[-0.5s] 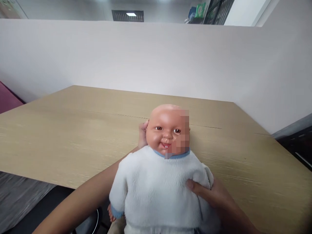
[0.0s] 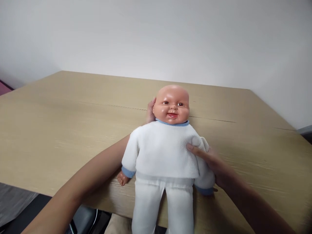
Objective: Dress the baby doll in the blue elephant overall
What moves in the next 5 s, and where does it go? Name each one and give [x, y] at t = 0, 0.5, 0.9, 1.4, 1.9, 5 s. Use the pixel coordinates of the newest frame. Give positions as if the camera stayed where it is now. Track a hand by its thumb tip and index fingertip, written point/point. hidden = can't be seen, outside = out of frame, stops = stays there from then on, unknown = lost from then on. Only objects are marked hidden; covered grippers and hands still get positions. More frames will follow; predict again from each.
baby doll in white clothes: [166, 162] [167, 133] [167, 116] [166, 116] [166, 117] [164, 137]
right hand: [184, 142]/[182, 138] [189, 138]/[193, 127] [188, 141]/[198, 126] [186, 144]/[200, 127] [186, 144]/[202, 128] [195, 233]/[189, 223]

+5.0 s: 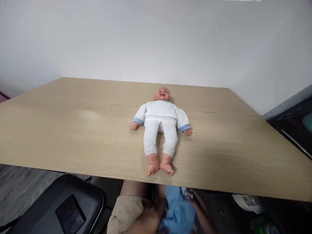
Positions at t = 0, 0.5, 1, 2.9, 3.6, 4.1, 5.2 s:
blue elephant overall: [178, 211] [174, 185] [169, 98] [157, 103] [164, 111] [167, 106] [163, 148]
left hand: [170, 225]/[172, 206] [153, 212]/[162, 140] [153, 80]/[162, 73] [163, 74]/[164, 84] [152, 107]/[152, 103] unknown
right hand: [189, 198]/[185, 194] [201, 187]/[204, 184] [190, 79]/[189, 70] [163, 124]/[158, 116] [174, 124]/[170, 120] [175, 120]/[163, 116] [164, 149]/[163, 146]

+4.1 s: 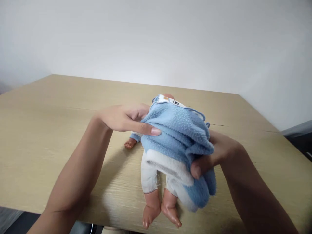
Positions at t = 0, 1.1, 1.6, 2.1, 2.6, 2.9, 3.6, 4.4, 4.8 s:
blue elephant overall: [176, 143] [167, 190] [165, 166] [162, 194] [158, 199] [158, 194] [161, 171] [166, 177] [168, 174]
right hand: [194, 182]/[171, 158] [167, 191]/[166, 185] [167, 161]/[167, 158] unknown

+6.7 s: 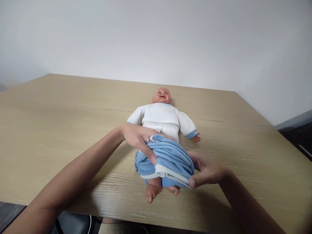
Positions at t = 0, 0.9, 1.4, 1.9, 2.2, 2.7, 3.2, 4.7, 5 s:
blue elephant overall: [165, 162] [167, 179] [171, 184] [169, 180] [169, 172] [162, 165] [161, 158] [157, 144] [158, 143]
left hand: [154, 171]/[166, 165] [165, 173]/[170, 168] [165, 177]/[172, 161] [166, 184]/[174, 158] [167, 180]/[174, 157] [156, 175]/[159, 150] [138, 160]/[141, 148] [143, 126]/[140, 128] [141, 122]/[144, 124]
right hand: [187, 186]/[177, 177] [166, 186]/[173, 178] [180, 191]/[180, 185] [173, 187]/[177, 175] [179, 178]/[184, 163] [184, 167]/[184, 162] [179, 145]/[177, 142] [175, 130]/[174, 129] [177, 123]/[173, 123]

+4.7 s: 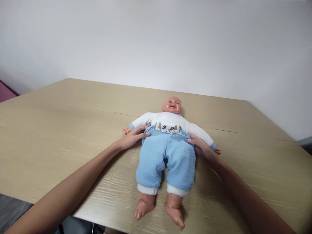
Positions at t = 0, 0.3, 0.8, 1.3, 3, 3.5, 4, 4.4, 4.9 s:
left hand: [153, 133]/[149, 135] [151, 129]/[153, 131] [154, 128]/[150, 132] [149, 133]/[150, 132] [145, 133]/[145, 133] [149, 128]/[149, 131] [150, 130]/[152, 129] [150, 129]/[153, 130] [147, 130]/[146, 130]
right hand: [186, 139]/[184, 138] [188, 132]/[183, 131] [185, 132]/[184, 135] [188, 133]/[185, 134] [189, 143]/[190, 141] [187, 134]/[187, 135] unknown

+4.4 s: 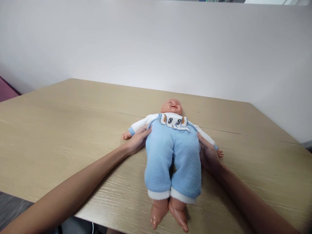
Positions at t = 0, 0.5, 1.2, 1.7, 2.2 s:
left hand: [156, 128]/[158, 129] [151, 130]/[151, 130] [153, 123]/[152, 126] [150, 124]/[149, 123] [149, 125]/[149, 124]
right hand: [195, 132]/[190, 131] [195, 135]/[193, 134] [193, 133]/[194, 134] [162, 112]/[161, 112] [146, 120]/[143, 116]

